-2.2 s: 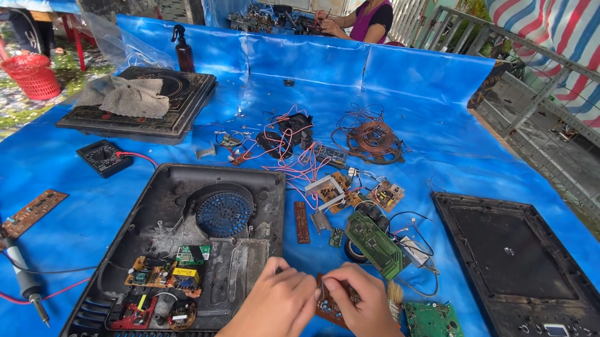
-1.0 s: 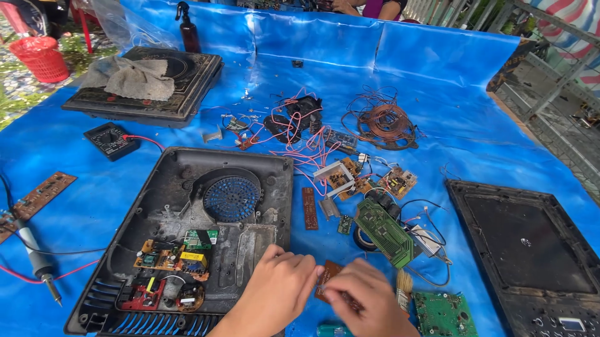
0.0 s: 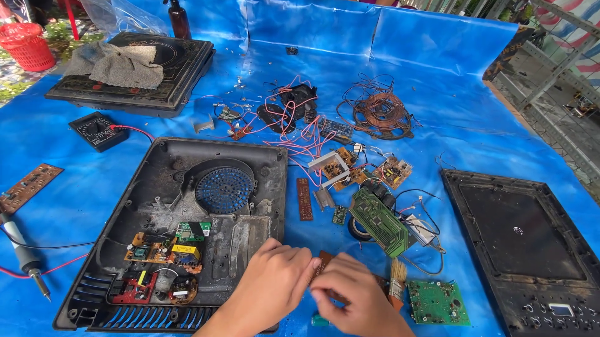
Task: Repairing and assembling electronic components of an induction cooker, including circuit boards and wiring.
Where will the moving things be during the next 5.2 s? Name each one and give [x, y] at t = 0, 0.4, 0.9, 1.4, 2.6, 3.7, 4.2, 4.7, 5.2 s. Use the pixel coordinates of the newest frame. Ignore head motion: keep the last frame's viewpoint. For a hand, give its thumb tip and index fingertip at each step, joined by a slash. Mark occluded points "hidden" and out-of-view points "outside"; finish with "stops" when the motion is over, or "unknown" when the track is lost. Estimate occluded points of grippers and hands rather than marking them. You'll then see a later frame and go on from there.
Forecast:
short thin blue wire: hidden hidden hidden hidden [322, 262] [327, 246] [319, 251] [325, 256] [325, 254]
left hand: [317, 262]/[299, 275] [318, 266]/[299, 279] [325, 278]/[303, 289] [321, 272]/[305, 283] [321, 269]/[305, 280] [316, 256]/[319, 248] [311, 245]/[311, 235] [314, 252]/[312, 250] [316, 254]/[318, 252]
right hand: [311, 288]/[314, 290] [308, 286]/[312, 292] [314, 279]/[325, 286] [325, 262]/[323, 269] [327, 259]/[323, 260] [334, 244]/[335, 246] [324, 262]/[324, 261] [337, 259]/[334, 257] [327, 258]/[329, 258]

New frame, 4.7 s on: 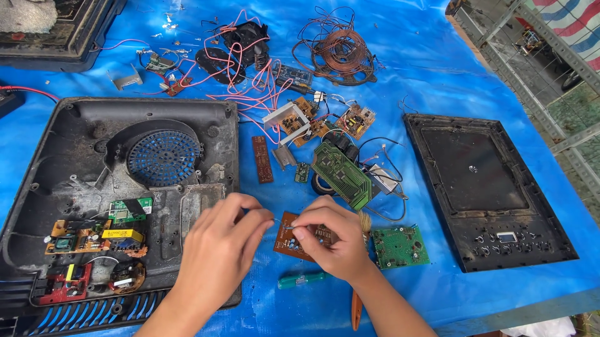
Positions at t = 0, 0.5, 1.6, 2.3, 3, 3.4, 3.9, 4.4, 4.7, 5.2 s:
short thin blue wire: [283, 226] [283, 223] [287, 226] [285, 220] [290, 218] [292, 223] [293, 236] [290, 227] stops
left hand: [270, 223]/[268, 220] [271, 226]/[274, 223] [271, 228]/[261, 241] [267, 222]/[264, 224] [266, 222]/[266, 220] [268, 225]/[269, 223] [277, 230]/[275, 228] [270, 231]/[270, 232] [271, 232]/[269, 233] [275, 233]/[272, 229]
right hand: [296, 228]/[293, 225] [287, 226]/[289, 225] [303, 226]/[301, 238] [305, 220]/[304, 214] [312, 219]/[309, 213] [314, 223]/[308, 225] [311, 229]/[312, 242] [313, 228]/[308, 226] [307, 222]/[306, 217] [311, 226]/[306, 223]

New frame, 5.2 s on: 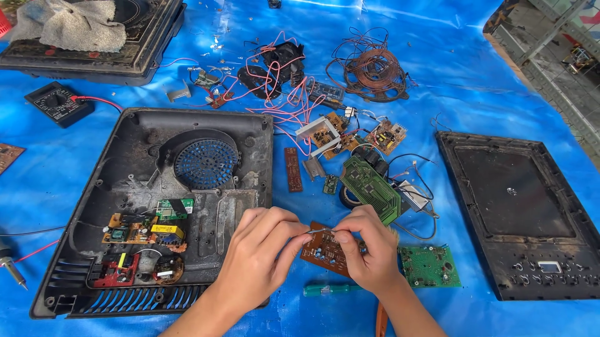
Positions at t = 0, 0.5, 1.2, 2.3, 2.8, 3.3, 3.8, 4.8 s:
short thin blue wire: [321, 230] [326, 240] [321, 239] [350, 300] outside outside outside hidden
left hand: [308, 238]/[305, 233] [308, 240]/[303, 242] [302, 234]/[299, 236] [346, 308]/[342, 301] outside outside outside outside
right hand: [342, 235]/[336, 231] [348, 241]/[342, 250] [338, 234]/[335, 237] [350, 288]/[348, 289] outside outside outside outside

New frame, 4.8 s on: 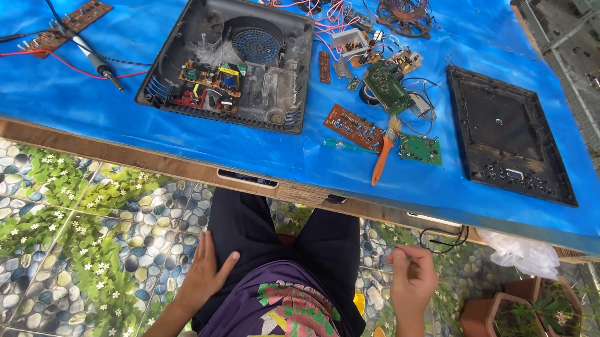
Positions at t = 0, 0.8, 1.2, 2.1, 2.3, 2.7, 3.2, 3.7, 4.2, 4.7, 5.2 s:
short thin blue wire: hidden hidden [371, 86] [347, 77] [345, 77] [345, 75] hidden hidden hidden hidden [350, 77]
left hand: [238, 255]/[218, 223] [301, 237]/[292, 216] unknown
right hand: [396, 252]/[397, 248] [376, 169]/[371, 192] [377, 86]/[379, 83] [352, 83]/[355, 75] [348, 87]/[351, 79] [347, 85]/[349, 81] [345, 71]/[344, 73] [348, 73]/[347, 74] [354, 76]/[352, 77] [349, 73]/[348, 81] [358, 74]/[355, 83]

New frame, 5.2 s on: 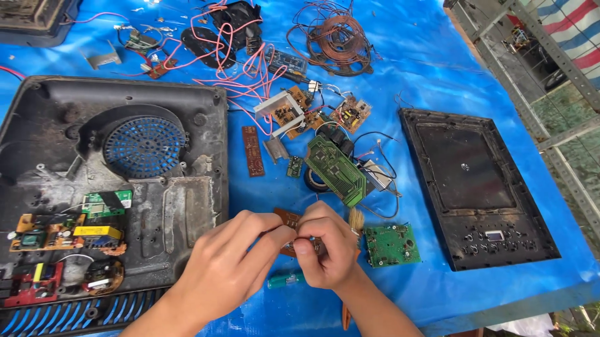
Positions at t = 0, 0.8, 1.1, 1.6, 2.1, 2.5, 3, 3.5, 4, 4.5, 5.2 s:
short thin blue wire: [289, 244] [296, 220] hidden hidden hidden [69, 250] [81, 239] [75, 188] [95, 193] [100, 197] [107, 213]
small circuit board with yellow capacitor: [98, 238] [98, 238] [98, 238] [98, 238] [98, 238] [89, 230] [86, 232] [85, 230] [85, 230] [85, 230] [88, 234]
left hand: [279, 240]/[291, 231] [272, 224]/[273, 226] [274, 220]/[275, 215] [134, 293]/[149, 281] outside [59, 333]/[33, 308] [32, 325]/[47, 312] [45, 336]/[49, 319] outside/[63, 325] [26, 265]/[40, 254] [67, 254]/[83, 231]
right hand: [300, 242]/[298, 238] [308, 225]/[309, 221] [310, 216]/[310, 199] [154, 296]/[174, 288] [70, 227]/[70, 231] [69, 240]/[79, 242] [80, 226]/[87, 228] [73, 184]/[68, 187] [97, 192]/[89, 188] [102, 190]/[96, 197] [118, 204]/[110, 205]

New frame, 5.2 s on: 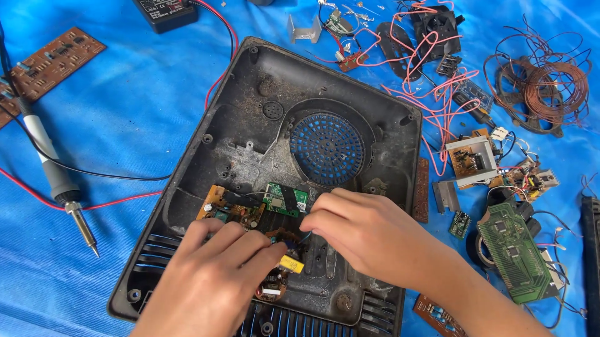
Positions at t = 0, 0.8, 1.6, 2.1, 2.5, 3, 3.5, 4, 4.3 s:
short thin blue wire: [306, 237] [293, 218] [295, 221] [296, 221] [296, 221] [296, 221] [351, 206] [349, 215] [358, 228]
small circuit board with yellow capacitor: [288, 257] [282, 260] [294, 253] [294, 254] [295, 262] [287, 253] [319, 251] [321, 252] [324, 258]
left hand: [265, 272]/[281, 250] [262, 276]/[276, 257] [302, 288]/[294, 223] [318, 282]/[268, 249] [313, 263]/[272, 259] [302, 268]/[281, 236] [305, 277]/[314, 249] [307, 278]/[318, 253] [311, 281]/[320, 261]
right hand: [318, 232]/[310, 229] [313, 228]/[305, 234] [303, 219]/[295, 216] [292, 228]/[287, 231] [294, 232]/[297, 239] [310, 218]/[301, 217] [373, 232]/[356, 232] [368, 236]/[352, 236] [370, 234]/[359, 221]

